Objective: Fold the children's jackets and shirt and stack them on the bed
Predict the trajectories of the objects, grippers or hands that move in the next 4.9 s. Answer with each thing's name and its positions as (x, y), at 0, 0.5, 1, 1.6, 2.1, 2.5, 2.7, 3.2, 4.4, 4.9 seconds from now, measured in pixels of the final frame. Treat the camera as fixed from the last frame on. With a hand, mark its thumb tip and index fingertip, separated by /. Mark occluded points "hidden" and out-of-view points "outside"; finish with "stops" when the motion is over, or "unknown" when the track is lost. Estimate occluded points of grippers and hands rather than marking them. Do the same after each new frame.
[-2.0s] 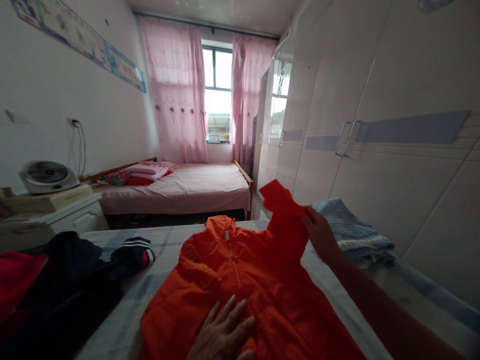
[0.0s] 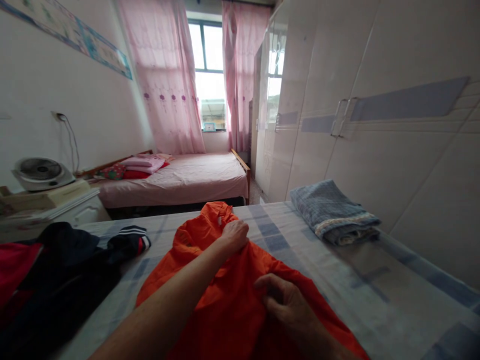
orange hooded jacket: (229, 290) (234, 272) (235, 277) (239, 299) (227, 303) (225, 291) (225, 290) (228, 293) (231, 264) (226, 270)
left hand: (255, 233)/(252, 230) (241, 202)/(240, 202) (246, 225)/(245, 219) (234, 277)/(238, 265) (189, 245)/(197, 241) (195, 231)/(192, 227) (194, 241)/(192, 239) (197, 236)/(201, 237) (214, 198)/(214, 200) (198, 237)/(207, 236)
right hand: (266, 301)/(256, 294) (283, 260)/(281, 252) (286, 264)/(280, 255) (288, 260)/(277, 252) (269, 254)/(261, 255) (240, 314)/(231, 317) (238, 312)/(223, 305) (257, 318)/(244, 323) unknown

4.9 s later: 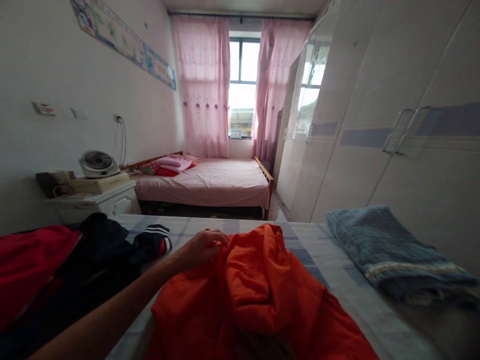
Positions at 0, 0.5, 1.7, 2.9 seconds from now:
orange hooded jacket: (251, 305) (254, 322) (247, 302) outside
left hand: (222, 253)/(232, 255) (223, 260)/(221, 265) (253, 342)/(256, 324) unknown

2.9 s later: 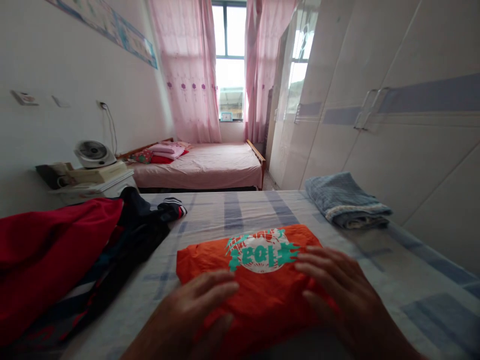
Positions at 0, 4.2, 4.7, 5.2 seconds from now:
orange hooded jacket: (255, 285) (440, 274) stops
right hand: (305, 292)/(295, 269) (329, 196)/(333, 189) (342, 196)/(351, 188) (375, 250)/(383, 231)

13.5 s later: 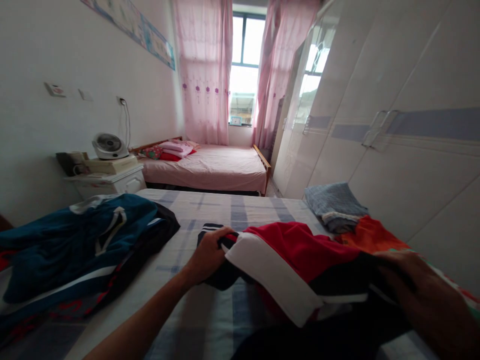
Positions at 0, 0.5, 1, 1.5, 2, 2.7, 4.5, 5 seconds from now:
red track jacket with navy sleeves: (296, 270) (280, 263) (256, 245) (257, 252) (270, 243) (251, 265) (242, 270) (244, 271)
right hand: (366, 267)/(360, 261) (365, 228)/(359, 224) unknown

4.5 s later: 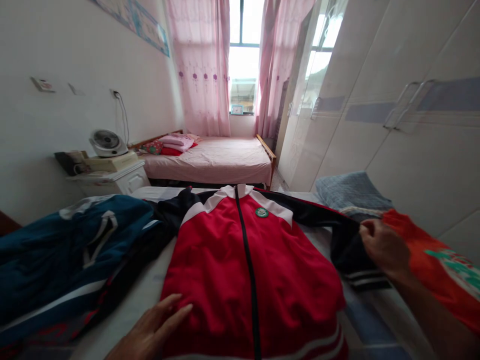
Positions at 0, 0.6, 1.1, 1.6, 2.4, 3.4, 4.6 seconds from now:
red track jacket with navy sleeves: (250, 275) (253, 283) (251, 280) (250, 263) (241, 301) (238, 249) (235, 246)
left hand: outside/(190, 311) (181, 345)/(194, 325) outside/(205, 315) (156, 323)/(178, 276) unknown
right hand: (362, 227)/(358, 225) outside/(296, 319) (332, 304)/(312, 280) (341, 277)/(329, 255) (347, 322)/(332, 294) (260, 265)/(253, 252) (259, 264)/(253, 252)

